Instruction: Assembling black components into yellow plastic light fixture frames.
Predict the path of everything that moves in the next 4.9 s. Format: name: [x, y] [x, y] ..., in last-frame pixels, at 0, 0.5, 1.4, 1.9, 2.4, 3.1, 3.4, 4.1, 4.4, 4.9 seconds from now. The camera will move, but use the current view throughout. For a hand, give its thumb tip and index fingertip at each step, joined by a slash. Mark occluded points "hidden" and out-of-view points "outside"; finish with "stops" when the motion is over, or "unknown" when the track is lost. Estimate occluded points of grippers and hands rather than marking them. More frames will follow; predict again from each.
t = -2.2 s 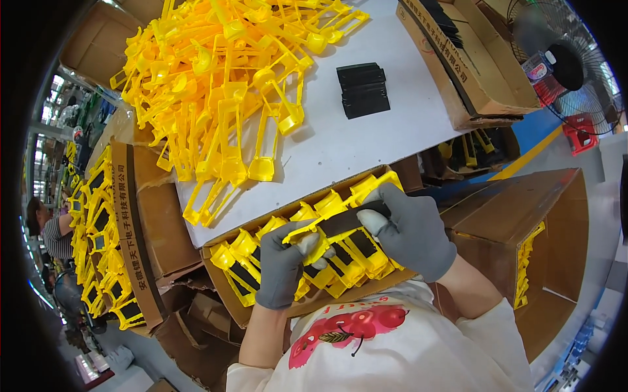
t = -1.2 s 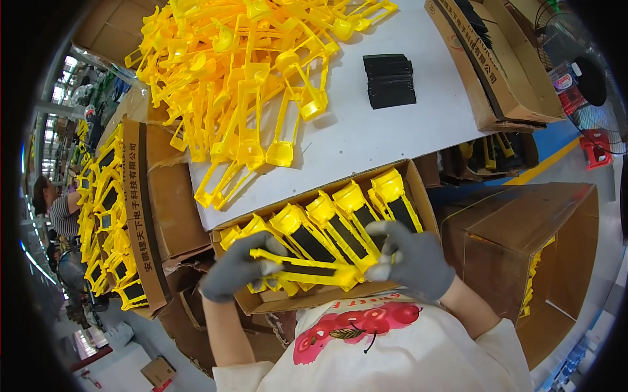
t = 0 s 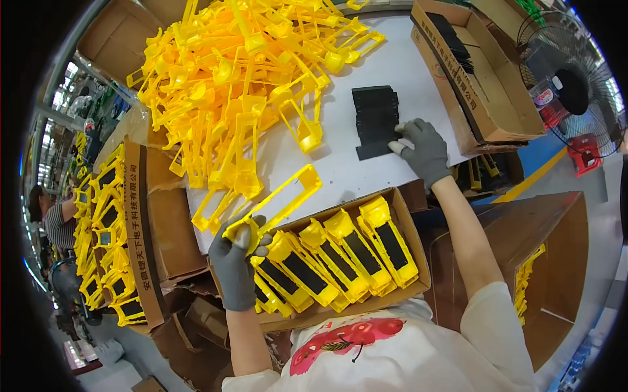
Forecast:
yellow plastic frame: [275, 204] [314, 227] [340, 245] [347, 255] [322, 291] [289, 298] [289, 298] hidden hidden hidden
yellow plastic frame: hidden hidden hidden hidden hidden hidden [240, 172] [309, 233] [333, 249] [337, 258]
black rectangular strip: [376, 150] [390, 150] [348, 247] [336, 273] [326, 296] [294, 301] [294, 301] hidden hidden hidden
black rectangular strip: hidden hidden [380, 147] [380, 147] [380, 147] [380, 147] [380, 147] [375, 206] [347, 252] [350, 253]
left hand: [244, 227]/[248, 214] [300, 233]/[299, 216] [333, 242]/[332, 235] [341, 257]/[339, 249] [309, 285]/[303, 271] [238, 200]/[228, 194] [242, 182]/[234, 176] [289, 256]/[291, 240] [307, 267]/[310, 247] [326, 269]/[326, 254]
right hand: [396, 143]/[403, 134] [408, 145]/[411, 143] [379, 223]/[376, 214] [380, 237]/[376, 214] [362, 268]/[360, 246] [394, 224]/[395, 213] [399, 157]/[398, 148] [391, 212]/[391, 203] [368, 247]/[367, 239] [358, 256]/[372, 238]

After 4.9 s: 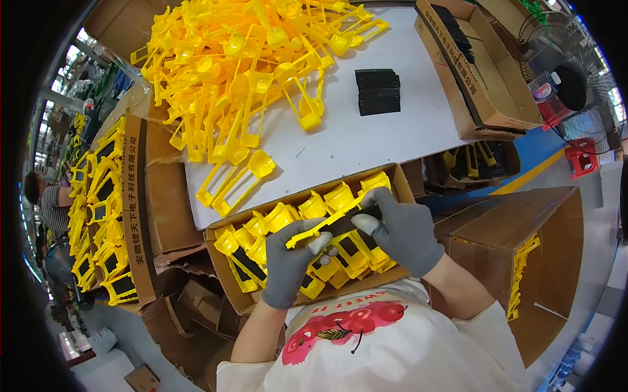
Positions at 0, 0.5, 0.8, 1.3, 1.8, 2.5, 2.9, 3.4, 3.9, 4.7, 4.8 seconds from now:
yellow plastic frame: [336, 221] [341, 259] [337, 248] [342, 256] [342, 256] [342, 256] [342, 256] [342, 256] [342, 256] hidden hidden
yellow plastic frame: [243, 182] [243, 182] [243, 182] [251, 176] [260, 168] [331, 209] [340, 208] [339, 224] [356, 229] [335, 253] [335, 253]
yellow plastic frame: hidden hidden hidden hidden hidden hidden hidden hidden hidden [302, 112] [309, 133]
yellow plastic frame: hidden hidden hidden hidden hidden hidden hidden hidden hidden [322, 110] [334, 132]
yellow plastic frame: hidden hidden hidden hidden hidden hidden hidden hidden hidden [296, 83] [307, 96]
black rectangular strip: [348, 220] [344, 243] [342, 254] [342, 259] [342, 259] [342, 259] [342, 259] [342, 259] [342, 259] hidden hidden
black rectangular strip: hidden hidden hidden [378, 111] [376, 118] [349, 210] [351, 213] [346, 229] [364, 235] [340, 256] [340, 256]
left hand: [323, 237]/[323, 223] [323, 263]/[323, 252] [322, 234]/[308, 199] [249, 174]/[265, 158] [235, 185]/[234, 169] [303, 226]/[307, 208] [311, 226]/[316, 209] [324, 236]/[324, 223] [346, 221]/[335, 195] [323, 151]/[313, 139] [330, 173]/[320, 161]
right hand: [356, 224]/[370, 206] [367, 261]/[376, 251] [367, 274]/[383, 262] [395, 117]/[394, 101] [392, 126]/[393, 113] [367, 204]/[368, 195] [370, 207]/[372, 199] [370, 216]/[387, 182] [376, 253]/[391, 243] [386, 132]/[391, 118] [389, 137]/[396, 123]

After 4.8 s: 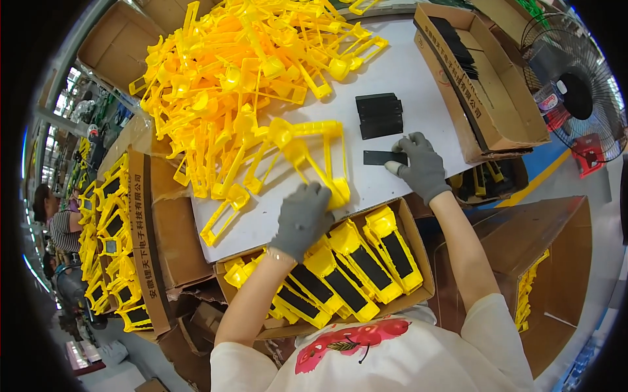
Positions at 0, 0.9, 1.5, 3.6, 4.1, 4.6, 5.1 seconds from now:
yellow plastic frame: [263, 162] [266, 175] [337, 232] hidden hidden hidden hidden
yellow plastic frame: [310, 169] [317, 182] [317, 182] [323, 196] [319, 204] [344, 220] [360, 246]
yellow plastic frame: [306, 130] [295, 146] stops
black rectangular strip: [384, 158] [393, 166] [356, 259] hidden hidden hidden hidden
black rectangular strip: hidden hidden hidden [374, 138] [386, 161] [423, 225] [370, 250]
left hand: [333, 208]/[323, 197] [254, 166]/[251, 141] [307, 259]/[310, 239] [286, 198]/[300, 175] [288, 217]/[300, 195] [303, 239]/[307, 224] [331, 263]/[337, 246]
right hand: [392, 166]/[398, 151] [398, 173]/[410, 165] [375, 244]/[371, 240] [382, 140]/[378, 126] [388, 158]/[386, 139] [440, 207]/[437, 201] [387, 248]/[389, 236]

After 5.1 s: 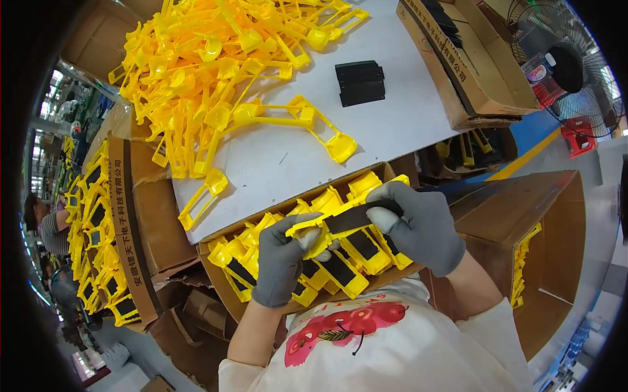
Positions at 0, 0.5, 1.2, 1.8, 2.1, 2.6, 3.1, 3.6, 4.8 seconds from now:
yellow plastic frame: [345, 212] [343, 213] [338, 230] [237, 275] [237, 281] [237, 281] [237, 281] hidden hidden
yellow plastic frame: [202, 199] [202, 199] [202, 199] [202, 199] [202, 199] [212, 201] [209, 207] [308, 222] [307, 268]
black rectangular strip: [356, 217] [355, 217] [345, 235] [241, 275] [241, 288] [241, 288] [241, 288] hidden hidden
black rectangular strip: hidden hidden hidden hidden hidden hidden [381, 115] [329, 230] hidden
left hand: [314, 230]/[320, 213] [310, 225]/[317, 212] [318, 244]/[318, 231] [222, 287]/[222, 273] [208, 264]/[199, 248] [206, 196]/[196, 166] [184, 227]/[184, 206] [279, 244]/[282, 225] [288, 276]/[286, 265]
right hand: [373, 212]/[375, 198] [372, 212]/[375, 203] [373, 226]/[386, 184] [342, 271]/[343, 239] [349, 245]/[353, 219] [384, 108]/[381, 96] [368, 110]/[370, 97] [338, 227]/[337, 215] [331, 264]/[340, 253]

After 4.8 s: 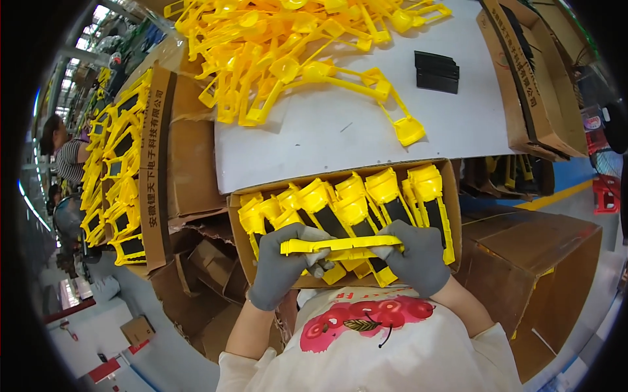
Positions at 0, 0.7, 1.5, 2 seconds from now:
yellow plastic frame: [341, 245] [258, 246] hidden hidden
yellow plastic frame: [394, 108] [394, 108] [404, 101] [387, 174]
yellow plastic frame: [344, 80] [344, 80] [355, 75] [360, 70]
black rectangular strip: hidden hidden [441, 99] [402, 184]
black rectangular strip: hidden hidden [441, 102] [458, 98]
left hand: [325, 249]/[326, 237] [226, 229]/[220, 206] [386, 113]/[412, 100] [349, 183]/[355, 173]
right hand: [372, 246]/[384, 237] [448, 115]/[449, 104] [451, 114]/[458, 107] [421, 187]/[423, 177]

